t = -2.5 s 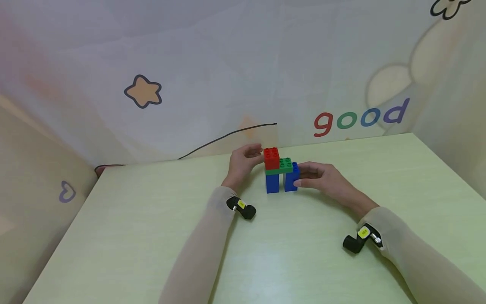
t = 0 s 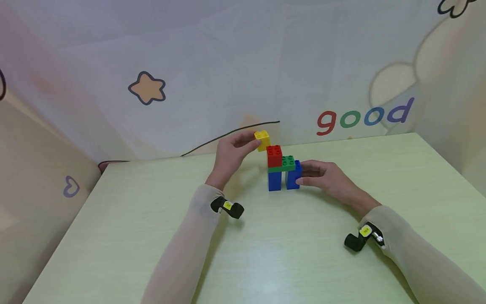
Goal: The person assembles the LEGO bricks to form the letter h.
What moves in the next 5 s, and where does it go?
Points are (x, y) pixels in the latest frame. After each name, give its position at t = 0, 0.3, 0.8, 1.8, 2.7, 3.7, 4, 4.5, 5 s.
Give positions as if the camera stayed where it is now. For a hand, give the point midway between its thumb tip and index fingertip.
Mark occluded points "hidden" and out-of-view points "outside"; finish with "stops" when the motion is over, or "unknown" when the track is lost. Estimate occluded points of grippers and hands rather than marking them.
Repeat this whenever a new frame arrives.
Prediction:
yellow LEGO brick: (263, 140) (263, 138) (264, 133) (274, 142) stops
left hand: (261, 139) (260, 136) (260, 131) (269, 138) (270, 139) (270, 140) (270, 140) (270, 141) (269, 147)

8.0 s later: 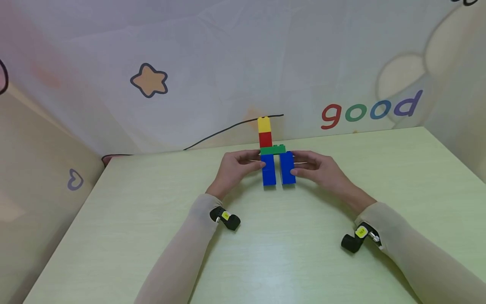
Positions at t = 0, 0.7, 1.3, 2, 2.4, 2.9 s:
yellow LEGO brick: (264, 124) (261, 130) (262, 133) (263, 140) stops

